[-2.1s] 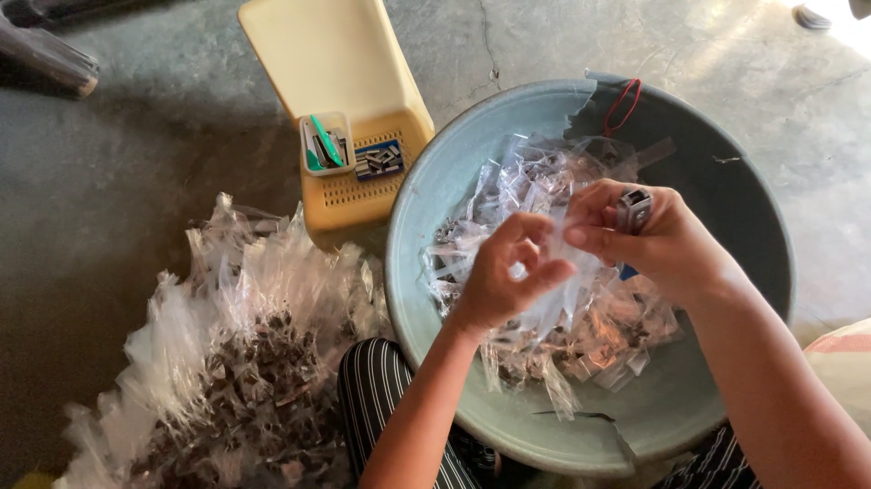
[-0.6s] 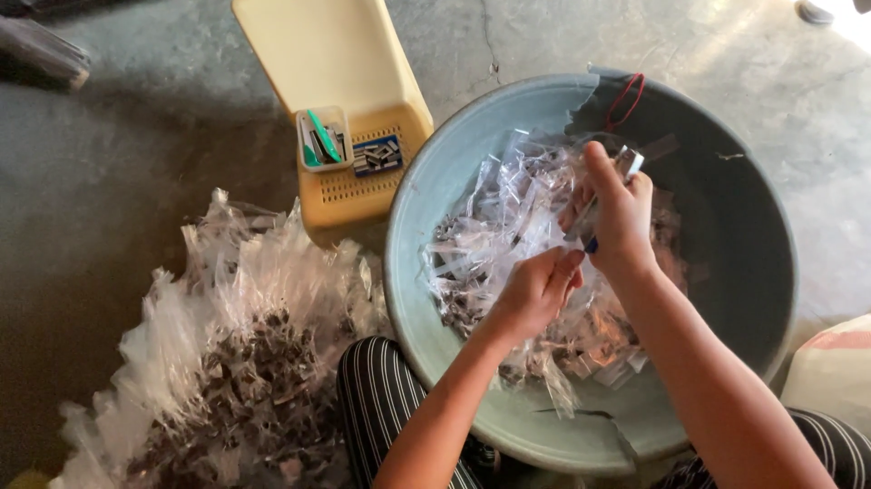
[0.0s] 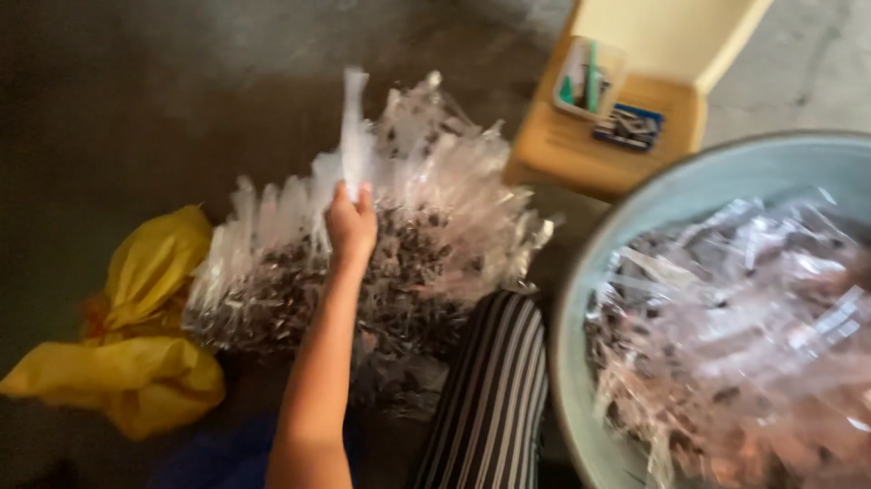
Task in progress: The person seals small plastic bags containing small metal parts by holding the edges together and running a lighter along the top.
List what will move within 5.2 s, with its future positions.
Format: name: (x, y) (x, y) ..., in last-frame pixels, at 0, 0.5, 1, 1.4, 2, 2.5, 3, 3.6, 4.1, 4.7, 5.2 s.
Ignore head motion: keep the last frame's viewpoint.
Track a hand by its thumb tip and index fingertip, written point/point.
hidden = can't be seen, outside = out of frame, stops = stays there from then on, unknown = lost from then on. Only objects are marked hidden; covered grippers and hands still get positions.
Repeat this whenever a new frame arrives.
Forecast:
bunch of small clear plastic bags: hidden hidden (733, 301) outside outside outside outside outside outside outside outside
left hand: (376, 196)/(364, 195) (422, 204)/(407, 173) (706, 313)/(725, 279) outside outside outside (756, 317)/(760, 321) outside outside outside outside/(858, 453)

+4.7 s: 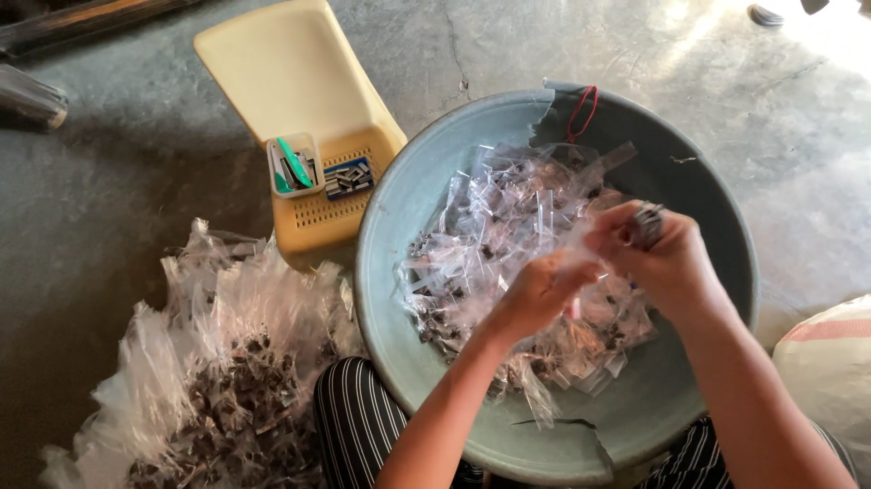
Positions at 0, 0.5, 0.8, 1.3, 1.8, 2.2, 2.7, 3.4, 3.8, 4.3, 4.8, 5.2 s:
small metal and blue stapler: (642, 234) (598, 241) (578, 230) (662, 230) (636, 288) (654, 247) (678, 235) (654, 207) (672, 210) (637, 229) (700, 228) (683, 231)
bunch of small clear plastic bags: (574, 272) (542, 273) (545, 267) (188, 274) (156, 348) (156, 367) stops
bunch of small clear plastic bags: hidden hidden hidden hidden (585, 271) (596, 258) (599, 237) (572, 225) (581, 244) (568, 263) (598, 232) (590, 254)
left hand: (593, 277)/(593, 291) (552, 262)/(562, 295) (554, 281)/(557, 307) (222, 327)/(218, 330) (195, 344)/(165, 330) (534, 273)/(510, 254) (508, 209)/(514, 210) (548, 228)/(552, 210) (536, 223)/(543, 220) (571, 262)/(586, 244) (471, 297)/(449, 287) (477, 255)/(477, 239)
right hand: (593, 242)/(595, 239) (572, 209)/(567, 205) (566, 185)/(561, 229) (631, 213)/(630, 228) (596, 278)/(600, 278) (614, 261)/(615, 261) (628, 241)/(624, 239) (616, 198)/(597, 180) (615, 221)/(612, 210) (582, 241)/(587, 238) (642, 224)/(644, 224) (625, 228)/(630, 226)

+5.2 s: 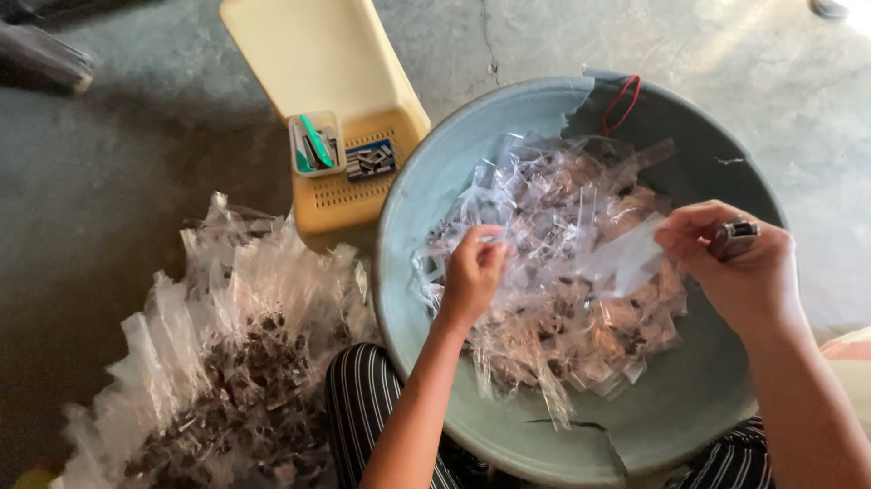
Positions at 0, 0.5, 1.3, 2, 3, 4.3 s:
small metal and blue stapler: (729, 240) (663, 262) (655, 228) (632, 201) (689, 169) (696, 222)
bunch of small clear plastic bags: (623, 258) (573, 278) (562, 276) (560, 291) hidden hidden
bunch of small clear plastic bags: hidden hidden hidden hidden (618, 217) (592, 243)
left hand: (501, 250)/(502, 233) (530, 226)/(534, 236) (563, 269)/(576, 303) (544, 332)/(535, 358) (483, 249)/(482, 235) (580, 229)/(566, 215)
right hand: (665, 233)/(670, 231) (599, 264)/(600, 245) (595, 223)/(603, 203) (614, 155)/(609, 202) (646, 170)/(646, 163) (638, 211)/(646, 207)

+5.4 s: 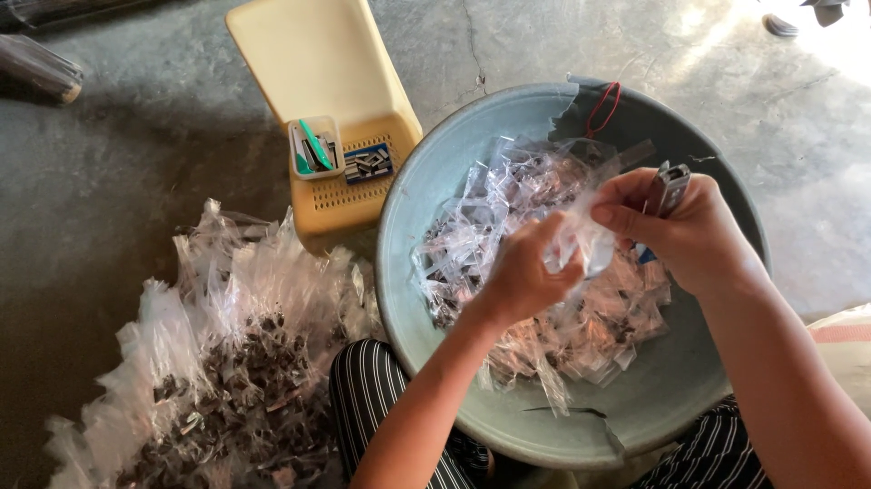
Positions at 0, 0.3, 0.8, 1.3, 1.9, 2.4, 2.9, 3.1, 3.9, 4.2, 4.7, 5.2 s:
small metal and blue stapler: (661, 204) (687, 197) (652, 193) (606, 218) (668, 205) (641, 230) (807, 203) (801, 203) (632, 215) (661, 202) (757, 197) (669, 187)
bunch of small clear plastic bags: (578, 238) (580, 232) (558, 249) (548, 235) (312, 244) (165, 333) stops
bunch of small clear plastic bags: hidden hidden hidden hidden hidden (594, 252) (709, 194) (707, 200) (576, 219) (571, 219) (632, 240) (583, 196)
left hand: (572, 253)/(576, 240) (517, 262)/(523, 243) (575, 236)/(582, 264) (550, 241)/(558, 258) (317, 295)/(321, 279) (200, 334)/(162, 321) (588, 273)/(562, 224) (570, 266)/(566, 269) (586, 232)/(562, 228) (553, 211)/(559, 213) (515, 181)/(523, 186) (555, 217)/(562, 223)
right hand: (601, 215)/(604, 209) (613, 202)/(618, 198) (589, 203)/(601, 206) (597, 174)/(567, 188) (639, 180)/(636, 199) (616, 229)/(618, 230) (746, 181)/(749, 181) (741, 180)/(743, 183) (586, 214)/(591, 202) (606, 202)/(602, 194) (661, 208)/(662, 192) (607, 197)/(606, 185)

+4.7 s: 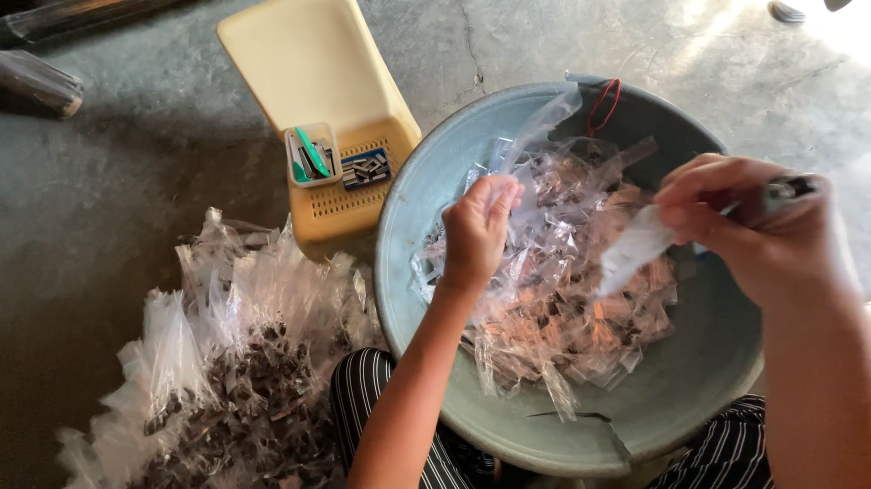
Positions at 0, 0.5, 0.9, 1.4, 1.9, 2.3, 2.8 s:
small metal and blue stapler: (762, 204) (670, 193) (708, 181) (621, 222) (650, 204) (599, 234) (609, 210)
bunch of small clear plastic bags: (633, 249) (582, 203) (593, 222) (552, 259) (570, 245) (547, 239) (544, 285)
left hand: (512, 189)/(521, 193) (553, 225)/(561, 230) (557, 241)/(569, 241) (514, 213)/(552, 174) (579, 248)/(587, 272) (554, 240)/(566, 274) (518, 326)/(520, 334)
right hand: (662, 215)/(663, 199) (607, 204)/(605, 192) (639, 183)/(639, 174) (567, 255)/(547, 201) (586, 215)/(596, 204) (583, 191)/(570, 192) (599, 163)/(597, 213)

